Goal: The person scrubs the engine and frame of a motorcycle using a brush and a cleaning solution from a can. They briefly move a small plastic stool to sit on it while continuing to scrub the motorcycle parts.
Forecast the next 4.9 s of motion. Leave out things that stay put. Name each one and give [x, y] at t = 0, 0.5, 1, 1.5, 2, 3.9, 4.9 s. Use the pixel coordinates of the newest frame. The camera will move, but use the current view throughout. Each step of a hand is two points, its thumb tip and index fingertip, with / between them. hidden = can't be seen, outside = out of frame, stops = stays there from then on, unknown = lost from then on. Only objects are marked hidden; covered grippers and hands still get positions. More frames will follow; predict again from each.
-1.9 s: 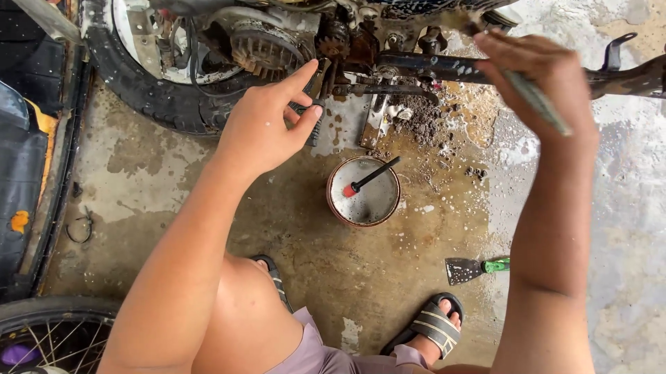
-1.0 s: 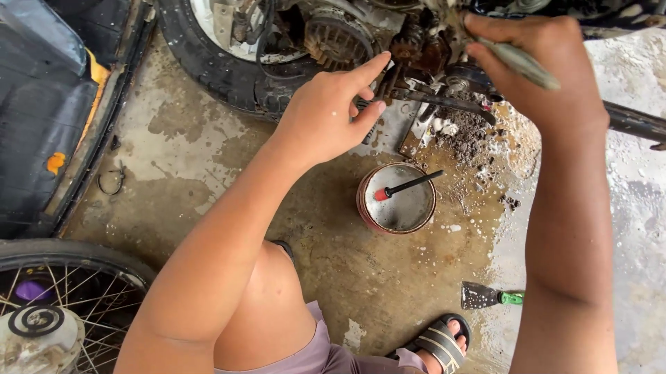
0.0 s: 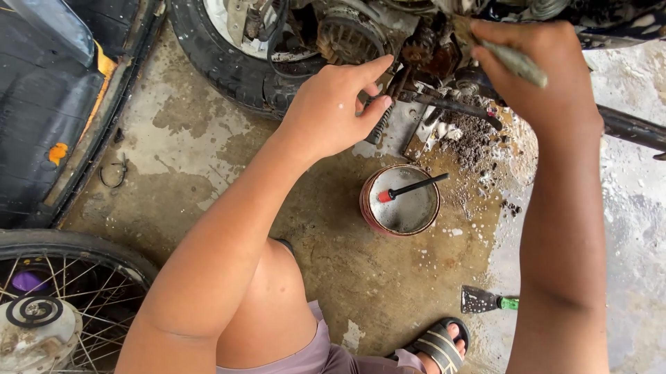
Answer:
paintbrush with grey-green handle: [497, 52] [393, 215] outside [393, 6] [415, 32] [483, 82] outside
left hand: [384, 99]/[391, 54] [370, 87]/[379, 46] outside outside outside outside outside
right hand: [473, 55]/[472, 29] [394, 217]/[395, 215] outside outside [403, 39]/[396, 20] [466, 91]/[453, 76] outside

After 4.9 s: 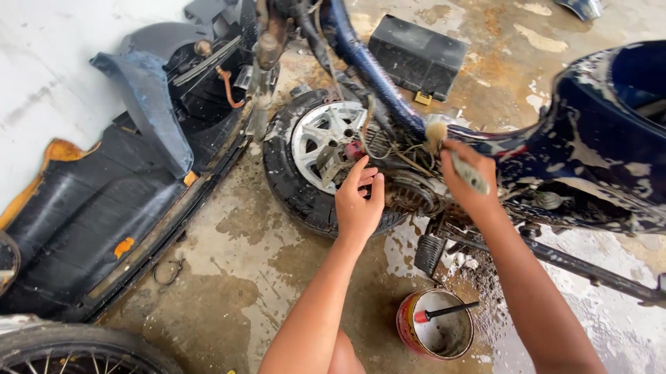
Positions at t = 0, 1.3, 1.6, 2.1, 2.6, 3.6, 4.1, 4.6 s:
left hand: [380, 179]/[368, 159] outside unknown
right hand: [446, 150]/[442, 142] outside unknown

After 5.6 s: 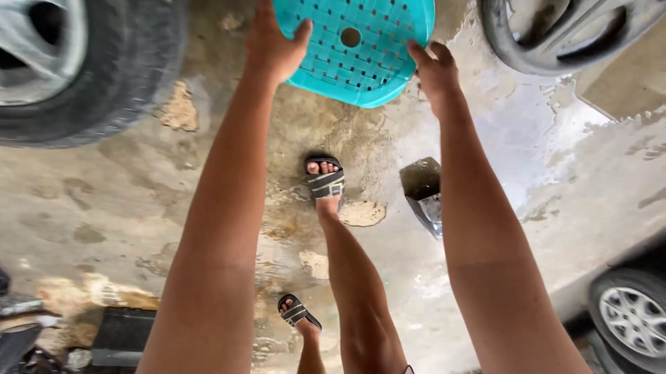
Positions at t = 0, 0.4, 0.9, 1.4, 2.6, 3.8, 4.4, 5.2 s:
teal plastic stool: [352, 42] [325, 179] outside [298, 11] [321, 30] outside outside outside
left hand: [307, 21]/outside [301, 182]/[263, 153] outside/[211, 364] [327, 83]/[296, 95] [342, 95]/[326, 110] outside outside outside
right hand: [412, 42]/[429, 43] [387, 169]/[398, 172] [454, 155]/[432, 152] outside outside [439, 273]/[489, 256] outside outside

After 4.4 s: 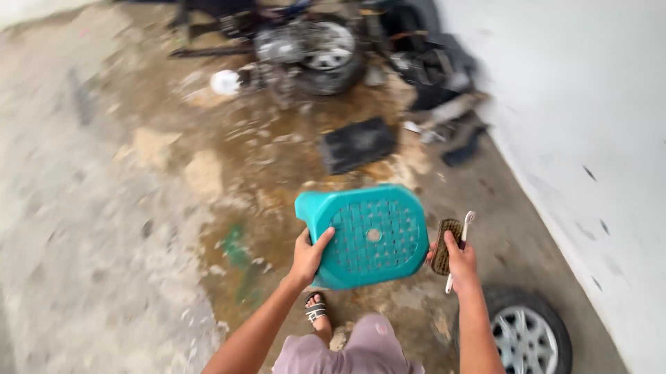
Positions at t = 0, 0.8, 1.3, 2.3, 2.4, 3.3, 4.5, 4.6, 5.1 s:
teal plastic stool: [364, 236] [10, 138] outside outside outside outside outside outside outside
brown wooden scrub brush: [446, 246] [47, 70] outside outside outside outside outside outside outside
white and purple toothbrush: [460, 251] [37, 52] outside outside outside outside outside outside [283, 4]
left hand: [331, 234]/[328, 231] outside/[2, 191] outside outside outside outside outside outside outside
right hand: [445, 238]/[435, 248] [56, 82]/[79, 90] outside/[7, 1] outside outside outside outside outside outside/[284, 13]

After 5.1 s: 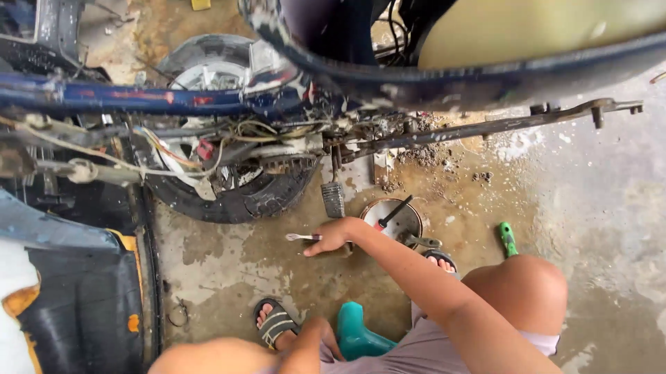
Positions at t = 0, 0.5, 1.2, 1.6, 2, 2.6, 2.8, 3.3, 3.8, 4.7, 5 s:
brown wooden scrub brush: [343, 245] [373, 269] [383, 259] [367, 259] [377, 258] stops
white and purple toothbrush: [310, 237] [351, 236] [377, 221] [399, 242] [404, 227] [415, 198] [419, 185] [370, 144] [360, 133] [352, 126] [350, 129]
left hand: [321, 365]/[325, 362] [339, 288]/[325, 283] [345, 304]/[331, 273] [334, 260]/[325, 233] [329, 238]/[326, 209] [286, 255]/[287, 224] [280, 265]/[282, 229] [302, 234]/[301, 200] [313, 181]/[307, 154] [306, 182]/[302, 155] [299, 189]/[297, 160]
right hand: [305, 257]/[318, 247] [344, 245]/[357, 242] [382, 234]/[387, 229] [390, 231]/[396, 232] [409, 230]/[412, 230] [420, 208]/[414, 201] [416, 199]/[408, 178] [383, 151]/[382, 138] [365, 136]/[364, 127] [355, 132]/[353, 126] [356, 134]/[350, 129]

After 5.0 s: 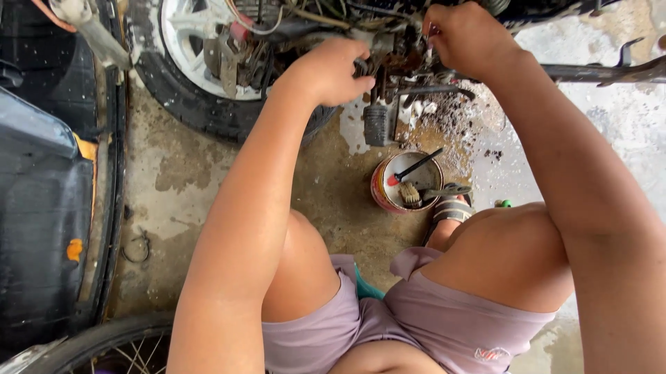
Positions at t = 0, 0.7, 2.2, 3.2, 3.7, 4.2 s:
left hand: [371, 78]/[368, 49] [370, 81]/[365, 51] [369, 83]/[364, 55] [366, 85]/[362, 54] [366, 88]/[363, 58] [363, 92]/[363, 61]
right hand: [436, 39]/[429, 33] [437, 41]/[428, 35] [436, 30]/[438, 30] [440, 32]/[442, 34] [445, 31]/[448, 39] [445, 28]/[444, 36]

